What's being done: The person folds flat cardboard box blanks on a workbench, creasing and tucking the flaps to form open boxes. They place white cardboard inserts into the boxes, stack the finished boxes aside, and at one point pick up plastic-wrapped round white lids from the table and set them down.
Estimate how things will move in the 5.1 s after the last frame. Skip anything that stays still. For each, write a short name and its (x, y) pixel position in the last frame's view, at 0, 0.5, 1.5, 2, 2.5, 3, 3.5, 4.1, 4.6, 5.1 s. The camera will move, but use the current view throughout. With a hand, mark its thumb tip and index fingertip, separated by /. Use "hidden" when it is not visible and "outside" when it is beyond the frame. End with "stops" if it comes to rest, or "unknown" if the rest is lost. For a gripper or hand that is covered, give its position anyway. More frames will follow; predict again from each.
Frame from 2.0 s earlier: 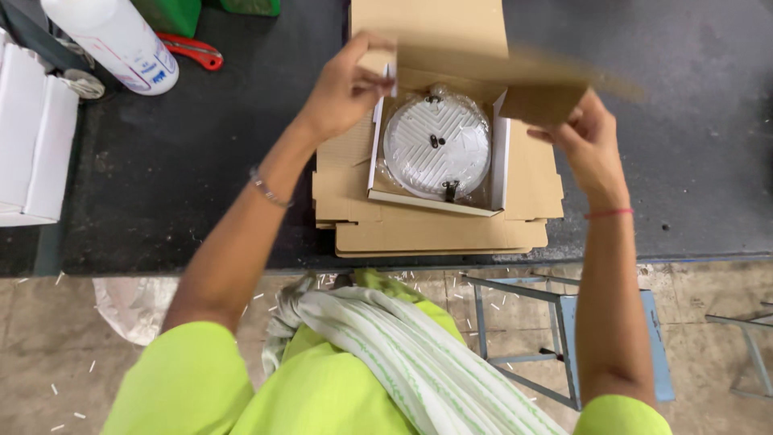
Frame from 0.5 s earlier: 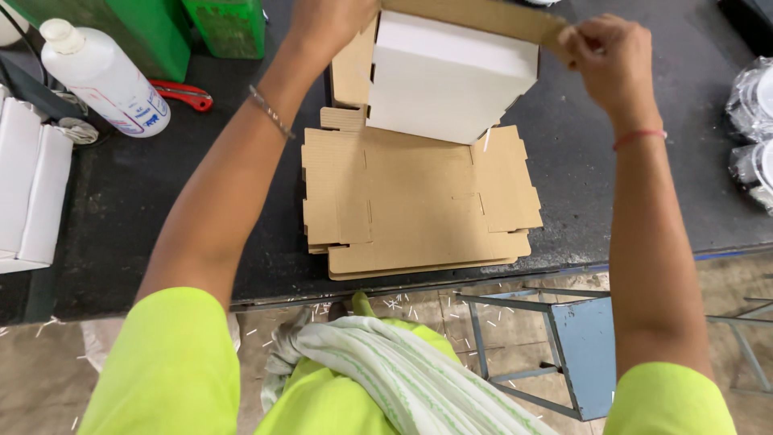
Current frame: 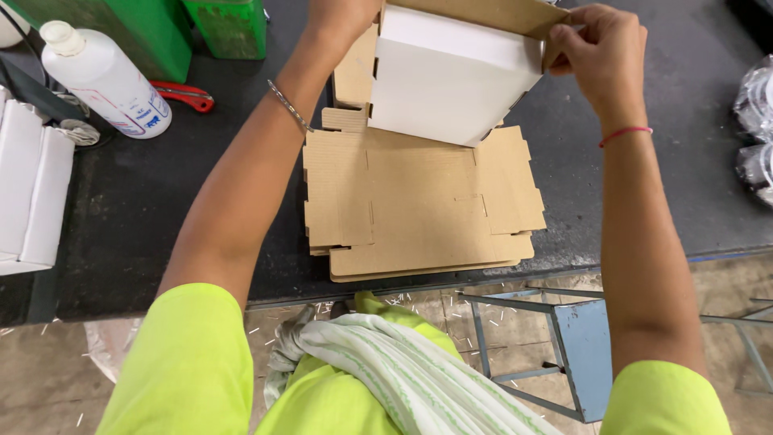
white cardboard box: (449, 73) (447, 73) (445, 87) (448, 94) (468, 108) (457, 104) (456, 103) (453, 102) (453, 88) (450, 86)
right hand: (560, 27)/(560, 21) (550, 52)/(556, 47) (524, 79)/(532, 65) (519, 86)/(531, 65) (518, 86)/(534, 62) (518, 85)/(531, 65) (520, 84)/(531, 60) (505, 115)/(532, 79) (486, 134)/(489, 131) (493, 137)/(494, 133)

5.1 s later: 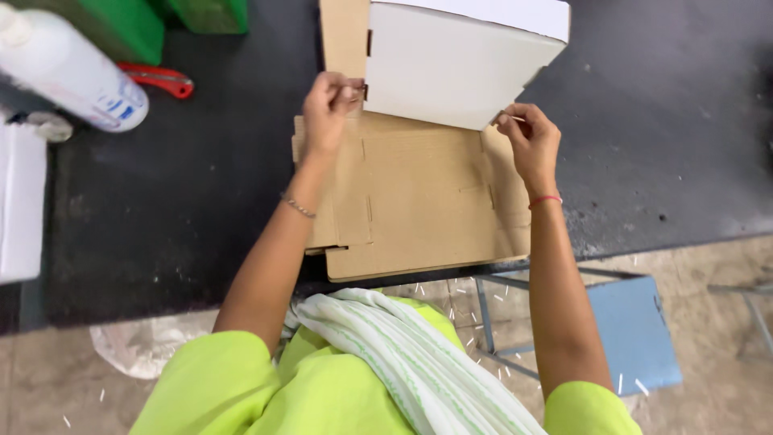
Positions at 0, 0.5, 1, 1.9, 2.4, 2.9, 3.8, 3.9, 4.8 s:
white cardboard box: (457, 63) (455, 66) (455, 66) (321, 179) outside hidden hidden hidden hidden
brown cardboard box blank: (420, 175) (420, 175) (420, 175) (420, 175) (420, 175) (420, 175) (418, 170) (415, 168) (423, 145)
left hand: (353, 85)/(351, 82) (467, 239)/(469, 205) (509, 301)/(523, 289) (230, 223)/(226, 186) unknown
right hand: (505, 116)/(506, 113) (539, 240)/(531, 226) (600, 64)/(578, 44) (399, 169)/(404, 109) outside outside (523, 195)/(555, 179) (525, 195)/(552, 178) (484, 198)/(490, 173)

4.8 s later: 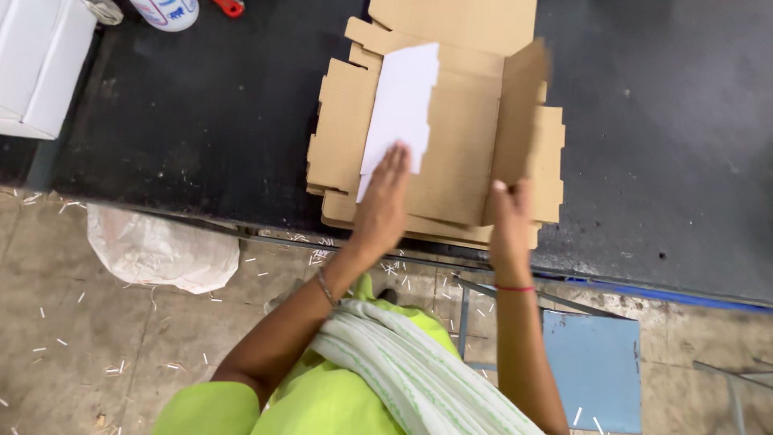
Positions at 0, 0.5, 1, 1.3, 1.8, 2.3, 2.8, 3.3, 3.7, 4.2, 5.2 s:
brown cardboard box blank: (449, 121) (443, 111) (439, 117) (439, 117) (435, 134) (430, 140) (429, 133) stops
stack of flat cardboard blanks: (341, 133) (341, 133) (341, 133) (341, 133) (341, 133) (341, 133) (341, 133) (341, 133) (337, 121) (484, 171) (513, 136)
left hand: (392, 188)/(396, 145) (390, 87)/(387, 105) (397, 77)/(384, 50) (418, 93)/(413, 75) (398, 14)/(399, 56) (317, 210)/(322, 190) (360, 199)/(358, 176) (266, 133)/(253, 113) (324, 150)/(318, 139) (278, 133)/(278, 115) (465, 234)/(481, 236)
right hand: (495, 188)/(508, 166) (530, 127)/(504, 124) (495, 114)/(519, 86) (469, 118)/(487, 96) (549, 73)/(510, 101) (515, 258)/(499, 247) (460, 242)/(462, 230) (592, 229)/(584, 225) (560, 216)/(549, 210) (503, 216)/(504, 210) (561, 193)/(555, 184)

